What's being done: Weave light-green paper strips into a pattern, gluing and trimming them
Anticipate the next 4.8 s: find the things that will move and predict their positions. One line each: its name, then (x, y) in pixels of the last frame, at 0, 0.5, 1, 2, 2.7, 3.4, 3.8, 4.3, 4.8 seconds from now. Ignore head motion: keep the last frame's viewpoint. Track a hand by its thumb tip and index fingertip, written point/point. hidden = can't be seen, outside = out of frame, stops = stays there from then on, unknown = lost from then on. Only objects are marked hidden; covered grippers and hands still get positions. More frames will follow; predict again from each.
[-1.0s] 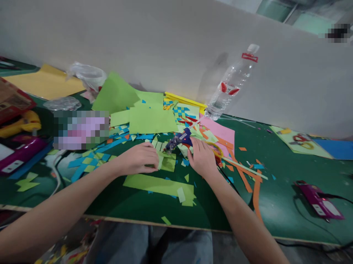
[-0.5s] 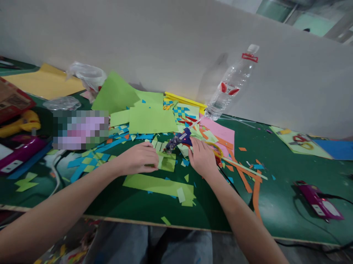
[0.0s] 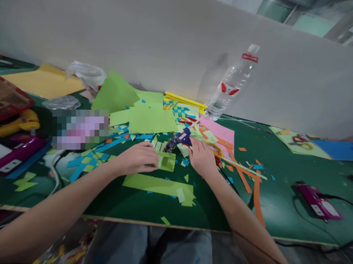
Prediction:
blue hot glue gun: (180, 139) (180, 138) (181, 138) (218, 126) (259, 139) (251, 143) (253, 146) stops
left hand: (159, 166)/(155, 169) (159, 167)/(156, 169) (159, 166)/(155, 169) (157, 155)/(159, 157) (158, 152)/(164, 141) (159, 156)/(163, 147) (161, 162)/(166, 146) (161, 164)/(165, 146) (161, 165)/(166, 146)
right hand: (190, 148)/(190, 138) (190, 148)/(190, 137) (190, 148)/(190, 137) (220, 138)/(227, 128) (252, 145)/(268, 144) (248, 144)/(260, 141) (191, 148)/(192, 148) (171, 163)/(173, 155) (170, 164)/(173, 159)

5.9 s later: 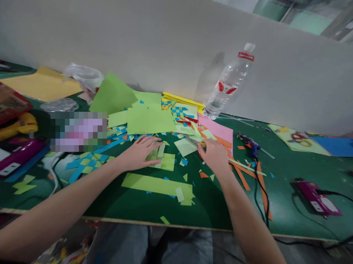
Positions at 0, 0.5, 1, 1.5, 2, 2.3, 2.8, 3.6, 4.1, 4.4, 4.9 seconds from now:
red and yellow scissors: (199, 144) (201, 147) (198, 144) (185, 154) (187, 151) (187, 152) (188, 151) (184, 153) (186, 150) (187, 149) (195, 146)
left hand: (160, 161)/(164, 146) (157, 160)/(158, 160) (157, 168)/(158, 166) (157, 169)/(158, 167) (157, 169)/(158, 167) (157, 169)/(158, 167) (158, 169)/(159, 168) (157, 169)/(159, 168) (158, 168)/(159, 168) (158, 167)/(159, 168) (159, 171)/(162, 167)
right hand: (200, 144)/(202, 145) (202, 151)/(206, 147) (201, 147)/(202, 143) (190, 151)/(192, 152) (192, 149)/(194, 151) (192, 150)/(194, 150) (194, 149)/(195, 149) (190, 150)/(192, 151) (191, 149)/(194, 150) (192, 146)/(195, 147) (200, 143)/(203, 143)

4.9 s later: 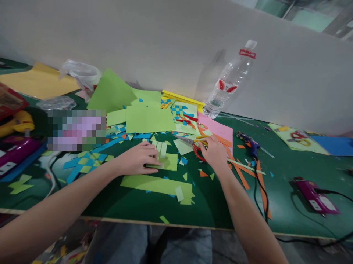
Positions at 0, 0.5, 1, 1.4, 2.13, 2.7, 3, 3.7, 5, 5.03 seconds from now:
blue hot glue gun: (250, 142) (250, 142) (250, 142) (250, 142) (250, 142) (249, 142) (249, 143) (229, 122) (175, 134) (175, 134)
red and yellow scissors: (195, 145) (197, 145) (198, 145) (210, 149) stops
left hand: (158, 170)/(161, 167) (157, 166)/(163, 163) (152, 146)/(155, 142) (152, 146)/(157, 143) (152, 146)/(158, 144) (154, 147)/(158, 145) (151, 142)/(155, 140) (150, 145)/(157, 146) (154, 161)/(154, 161) (154, 161)/(154, 161)
right hand: (200, 142)/(203, 142) (202, 143)/(205, 144) (203, 143)/(206, 145) (206, 141)/(210, 144) (251, 149)/(255, 147) (244, 146)/(258, 148) (246, 147)/(259, 148) (227, 134)/(238, 125) (185, 145)/(184, 135) (185, 145)/(184, 134)

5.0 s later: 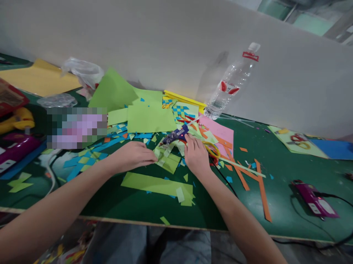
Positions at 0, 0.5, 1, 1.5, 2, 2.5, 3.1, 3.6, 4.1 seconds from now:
blue hot glue gun: (178, 135) (178, 134) (178, 134) (178, 133) (180, 131) (201, 125) (233, 123) (250, 130) (248, 142)
left hand: (155, 161)/(155, 161) (155, 161)/(156, 162) (156, 161)/(157, 162) (156, 161)/(158, 161) (156, 161)/(158, 162) (154, 152)/(157, 151) (154, 148)/(163, 141) (153, 146)/(158, 140) (153, 149)/(152, 145)
right hand: (187, 146)/(185, 135) (187, 146)/(185, 135) (188, 145)/(185, 135) (188, 145)/(186, 134) (187, 144)/(187, 133) (202, 138)/(209, 126) (228, 135)/(240, 127) (243, 139)/(257, 135) (245, 147)/(254, 147)

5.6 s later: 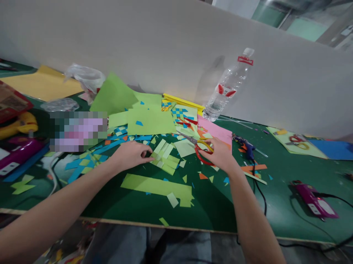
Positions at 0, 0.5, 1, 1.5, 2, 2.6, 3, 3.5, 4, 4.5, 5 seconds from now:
red and yellow scissors: (197, 144) (180, 155) stops
right hand: (201, 151)/(203, 144) (184, 160)/(187, 152) (185, 161)/(188, 154) (187, 158)/(189, 151) (187, 161)/(189, 155) (188, 158)/(190, 151) (187, 161)/(187, 154) stops

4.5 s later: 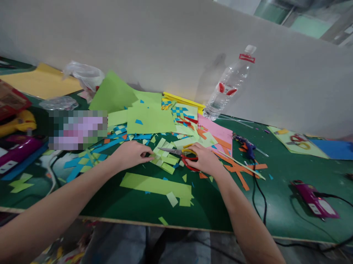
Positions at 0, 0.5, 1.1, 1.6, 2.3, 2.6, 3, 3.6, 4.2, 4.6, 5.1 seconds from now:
red and yellow scissors: (183, 153) (183, 153) (183, 153) (183, 152) (183, 152) (184, 151) (185, 150) (195, 137) (200, 140) stops
left hand: (152, 156)/(150, 156) (152, 157)/(150, 156) (151, 156)/(150, 156) (152, 157)/(150, 156) (153, 157)/(150, 156) (152, 157)/(149, 156) (153, 157)/(149, 156) (153, 156)/(147, 158) (159, 166)/(167, 155) (159, 167)/(165, 156) (158, 162)/(161, 163)
right hand: (187, 159)/(186, 151) (187, 159)/(186, 151) (187, 159)/(186, 151) (187, 158)/(187, 151) (187, 158)/(187, 150) (187, 157)/(188, 150) (188, 155)/(190, 148) (199, 143)/(203, 136) (203, 145)/(208, 142) stops

